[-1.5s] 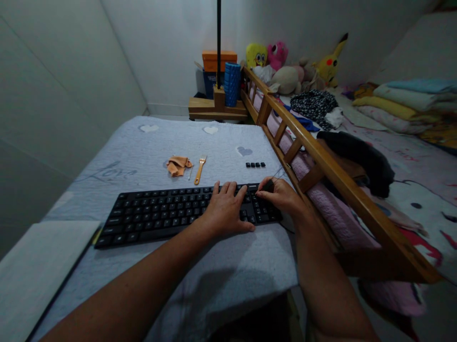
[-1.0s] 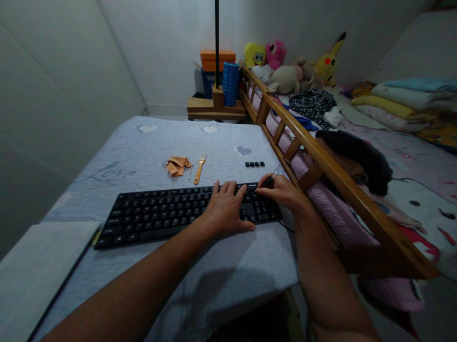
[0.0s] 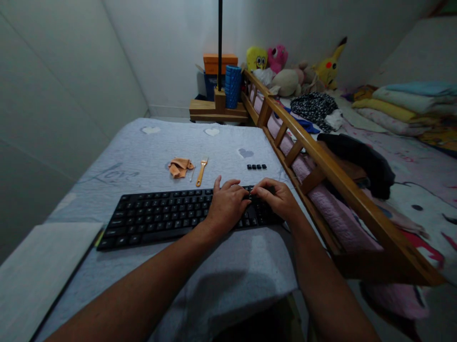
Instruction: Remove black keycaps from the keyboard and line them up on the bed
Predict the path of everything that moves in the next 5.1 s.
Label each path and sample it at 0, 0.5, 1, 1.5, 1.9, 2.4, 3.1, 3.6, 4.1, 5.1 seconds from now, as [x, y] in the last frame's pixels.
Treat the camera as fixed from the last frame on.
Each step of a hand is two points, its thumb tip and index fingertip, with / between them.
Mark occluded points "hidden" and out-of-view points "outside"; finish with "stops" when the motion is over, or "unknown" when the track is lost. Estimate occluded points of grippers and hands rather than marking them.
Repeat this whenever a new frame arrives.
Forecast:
black-handled wire keycap puller: [268, 191] [263, 193] [267, 192] [282, 170] [262, 171] [259, 170] [277, 160] [276, 189] [274, 196] [270, 199]
black keycap: [249, 197] [250, 193] [253, 193] [268, 171] [253, 174] stops
left hand: [250, 200]/[250, 198] [249, 197]/[250, 193] [251, 197]/[250, 191] [260, 227]/[249, 189] [257, 228]/[249, 190] stops
right hand: [257, 190]/[255, 195] [256, 195]/[249, 193] [257, 194]/[254, 192] [269, 174]/[268, 172] [256, 176]/[252, 173] [253, 174]/[250, 171] [269, 157]/[265, 162] [273, 177]/[271, 187] [264, 202]/[268, 200] [263, 203]/[266, 203]

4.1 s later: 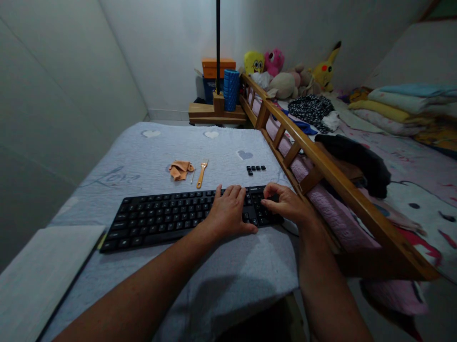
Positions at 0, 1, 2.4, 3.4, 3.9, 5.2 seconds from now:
black-handled wire keycap puller: [273, 197] [270, 199] [269, 197] [267, 190] [267, 187] [262, 190]
black keycap: hidden [261, 203] [261, 203] [261, 203] [259, 201] [246, 197]
left hand: [257, 229]/[249, 191] [257, 229]/[249, 192] [257, 228]/[249, 192] [257, 228]/[250, 192] [257, 229]/[249, 192] [247, 200]/[248, 194]
right hand: [264, 203]/[267, 200] [263, 204]/[266, 203] [261, 207]/[261, 201] [259, 201]/[259, 200] [260, 197]/[260, 196] [252, 194]/[253, 193]

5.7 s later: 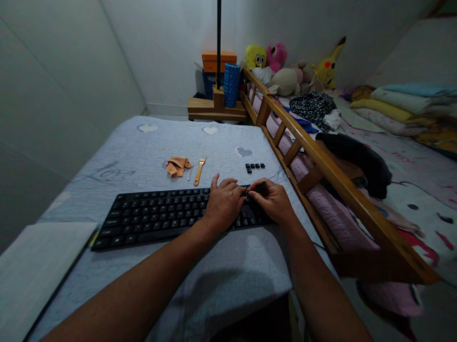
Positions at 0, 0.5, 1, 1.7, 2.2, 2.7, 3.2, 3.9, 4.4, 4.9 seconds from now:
black-handled wire keycap puller: [261, 188] [267, 186] [260, 192] [264, 168] [259, 168] [258, 168] [260, 168] [279, 187] [274, 192] [270, 196]
black keycap: [244, 195] [245, 194] [248, 195] [256, 170] stops
left hand: [245, 197]/[246, 195] [246, 197]/[247, 194] [246, 195]/[248, 191] [251, 204]/[244, 184] [253, 213]/[244, 188] [254, 212]/[244, 188] [253, 213]/[244, 188] [258, 220]/[244, 188] stops
right hand: [250, 193]/[251, 191] [259, 187]/[258, 191] [251, 194]/[245, 190] [258, 173]/[255, 170] [257, 173]/[253, 170] [257, 172]/[254, 169] [258, 171]/[254, 170] [281, 173]/[272, 183] [270, 195]/[268, 197] [266, 199]/[264, 201]

